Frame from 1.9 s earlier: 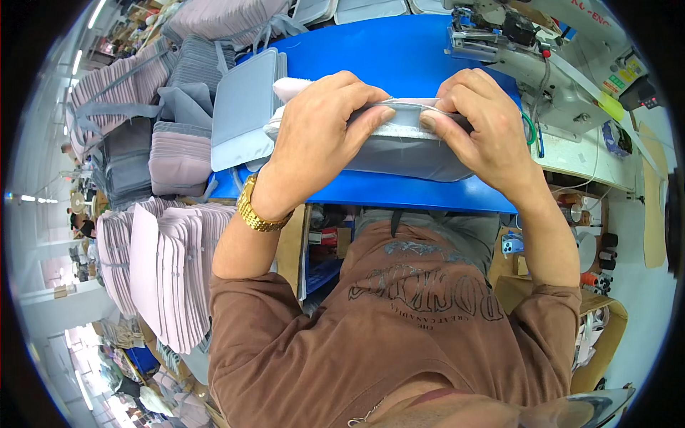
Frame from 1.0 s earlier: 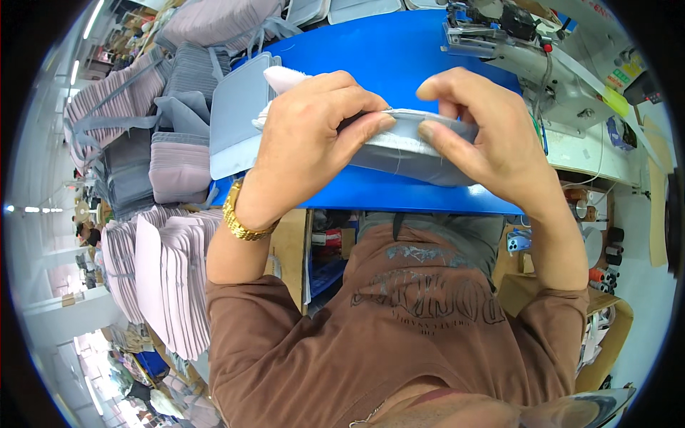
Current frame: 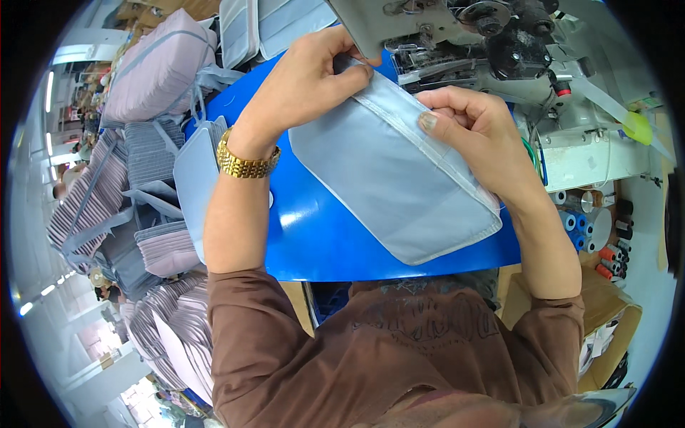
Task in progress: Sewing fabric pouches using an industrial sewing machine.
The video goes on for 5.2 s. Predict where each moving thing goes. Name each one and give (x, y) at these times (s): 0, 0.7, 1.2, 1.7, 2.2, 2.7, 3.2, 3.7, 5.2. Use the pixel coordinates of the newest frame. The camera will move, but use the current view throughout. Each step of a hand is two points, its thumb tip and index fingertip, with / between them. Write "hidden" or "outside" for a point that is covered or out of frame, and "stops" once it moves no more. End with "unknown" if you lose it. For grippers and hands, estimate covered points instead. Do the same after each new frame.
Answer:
gray fabric pouch with pink zipper: (391, 171) (398, 148) (399, 140) (378, 117) (366, 108) (367, 98) (360, 78) (354, 74) (370, 129)
left hand: (367, 74)/(371, 61) (387, 86)/(366, 77) (392, 110)/(374, 101) (372, 57)/(359, 53) (352, 109)/(344, 103) (368, 138)/(390, 89) (364, 127)/(391, 92) (394, 111)/(407, 94) (431, 180)/(417, 152)
right hand: (424, 121)/(412, 110) (423, 124)/(423, 107) (426, 164)/(421, 138) (412, 102)/(400, 91) (399, 118)/(403, 110) (378, 121)/(396, 128) (376, 117)/(387, 143) (371, 118)/(376, 134) (415, 187)/(414, 206)

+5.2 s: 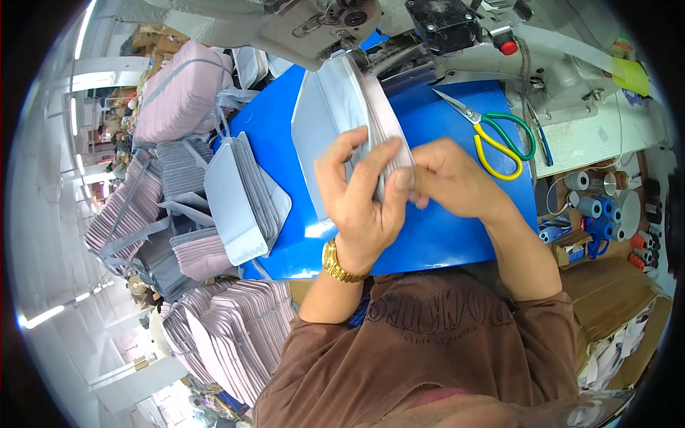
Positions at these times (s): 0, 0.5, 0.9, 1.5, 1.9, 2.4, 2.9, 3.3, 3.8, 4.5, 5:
gray fabric pouch with pink zipper: (345, 128) (317, 109) (321, 108) (327, 92) (311, 106) (351, 180) (389, 193) (377, 169) (376, 157) (359, 114) (358, 94)
left hand: (405, 167)/(391, 143) (371, 92)/(370, 81) (352, 131)/(354, 93) (363, 131)/(373, 107) (371, 96)/(375, 80) (376, 80)/(367, 74) (367, 94)/(367, 81) (426, 273)/(442, 245) (404, 242)/(415, 222) (377, 149)/(383, 131) (375, 107)/(371, 92)
right hand: (393, 176)/(403, 196) (373, 108)/(388, 128) (360, 109)/(406, 123) (365, 127)/(377, 144) (362, 112)/(373, 128) (374, 104)/(386, 122) (389, 109)/(401, 113) (390, 117)/(385, 95) (404, 135)/(400, 113) (389, 116)/(379, 104) (390, 109)/(390, 104)

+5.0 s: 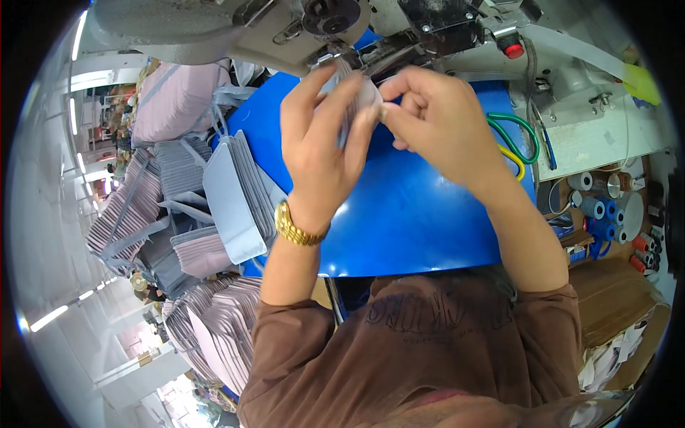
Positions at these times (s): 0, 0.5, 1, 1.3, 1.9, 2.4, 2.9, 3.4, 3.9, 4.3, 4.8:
gray fabric pouch with pink zipper: (351, 96) (327, 98) (324, 88) (323, 87) (349, 170) (360, 158) (339, 125) (329, 103) (324, 107) (333, 100) (321, 100)
left hand: (370, 109)/(365, 95) (352, 137)/(337, 108) (347, 139)/(362, 109) (354, 133)/(369, 103) (368, 97)/(368, 82) (373, 138)/(370, 110) (396, 160)/(382, 137) (356, 115)/(339, 99) (371, 127)/(365, 93) (341, 143)/(344, 106) (361, 117)/(371, 93)
right hand: (385, 112)/(386, 106) (360, 142)/(345, 130) (353, 120)/(353, 143) (354, 116)/(349, 141) (371, 103)/(380, 124) (397, 165)/(425, 167) (385, 159)/(398, 177) (364, 100)/(390, 121) (359, 134)/(348, 153) (359, 127)/(348, 158) (351, 111)/(350, 143)

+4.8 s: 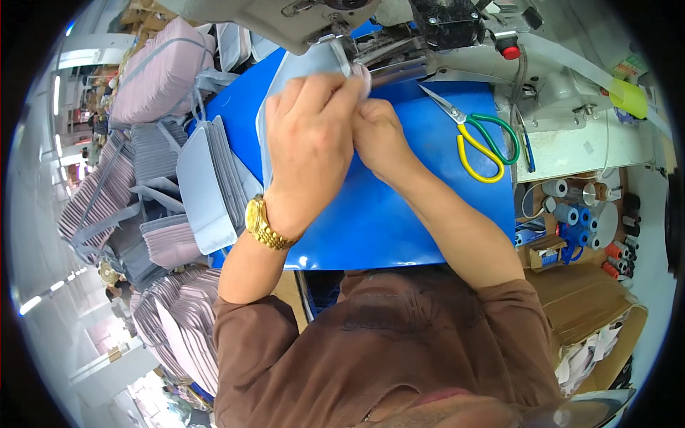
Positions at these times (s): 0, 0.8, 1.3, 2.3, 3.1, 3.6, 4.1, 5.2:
gray fabric pouch with pink zipper: (310, 86) (370, 187) (373, 181) (359, 148) (347, 100) (345, 74) (339, 75) (330, 139)
left hand: (350, 105)/(363, 81) (353, 82)/(347, 66) (343, 58)/(340, 44) (364, 128)/(349, 154) (350, 46)/(347, 76) (384, 58)/(372, 80) (379, 61)/(366, 85) (344, 201)/(342, 199)
right hand: (338, 100)/(333, 132) (368, 86)/(384, 111) (373, 109)/(402, 129) (390, 152)/(413, 170) (586, 113)/(574, 116) unknown

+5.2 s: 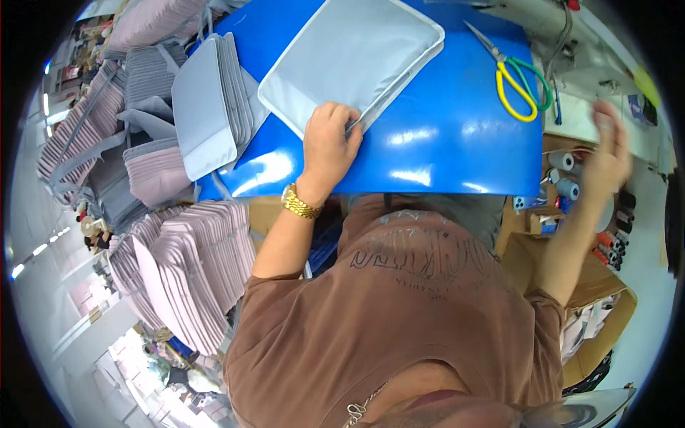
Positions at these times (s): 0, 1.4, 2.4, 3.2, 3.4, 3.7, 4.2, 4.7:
pink zipper strip loop: hidden hidden (592, 300) (558, 281) (551, 274) (496, 195) (426, 119) (434, 96)
left hand: (358, 128)/(356, 124) outside (365, 47)/(366, 41) (557, 293)/(582, 257) (551, 255)/(548, 236) (482, 206)/(479, 188) (290, 125)/(288, 112) (243, 152)/(237, 145)
right hand: (601, 116)/(600, 103) (477, 126)/(478, 118) (596, 293)/(597, 293) (566, 269)/(576, 268) (612, 259)/(622, 260) (501, 305)/(471, 175) unknown

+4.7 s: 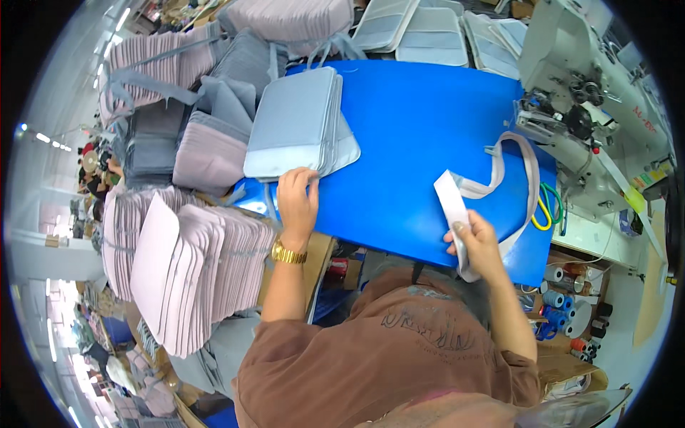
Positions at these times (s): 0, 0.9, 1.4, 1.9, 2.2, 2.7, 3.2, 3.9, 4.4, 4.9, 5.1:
pink zipper strip loop: (487, 198) (486, 197) (489, 199) (488, 195) (488, 191) (493, 198) (525, 149) (533, 234) (514, 236) (510, 196) (508, 195)
gray fabric panel: (291, 123) (331, 148) (403, 232) (399, 236) (398, 235) (405, 235) (440, 208) (481, 170) (463, 149) (478, 123) (477, 119)
left hand: (312, 181)/(310, 171) (369, 195)/(370, 188) (446, 220)/(445, 208) (437, 232)/(434, 225) (439, 228)/(434, 220) (446, 230)/(445, 222) (463, 157)/(458, 156) (497, 109)/(497, 102) (478, 81)/(492, 73) (480, 103)/(476, 93) (496, 192)/(490, 181)
right hand: (456, 223)/(450, 217) (451, 227)/(442, 227) (451, 249)/(450, 237) (441, 254)/(441, 242) (441, 251)/(439, 243) (445, 245)/(447, 248) (492, 228)/(496, 240) (528, 189)/(527, 207) (518, 165)/(505, 172) (509, 136)/(502, 145) (508, 141)/(500, 149)

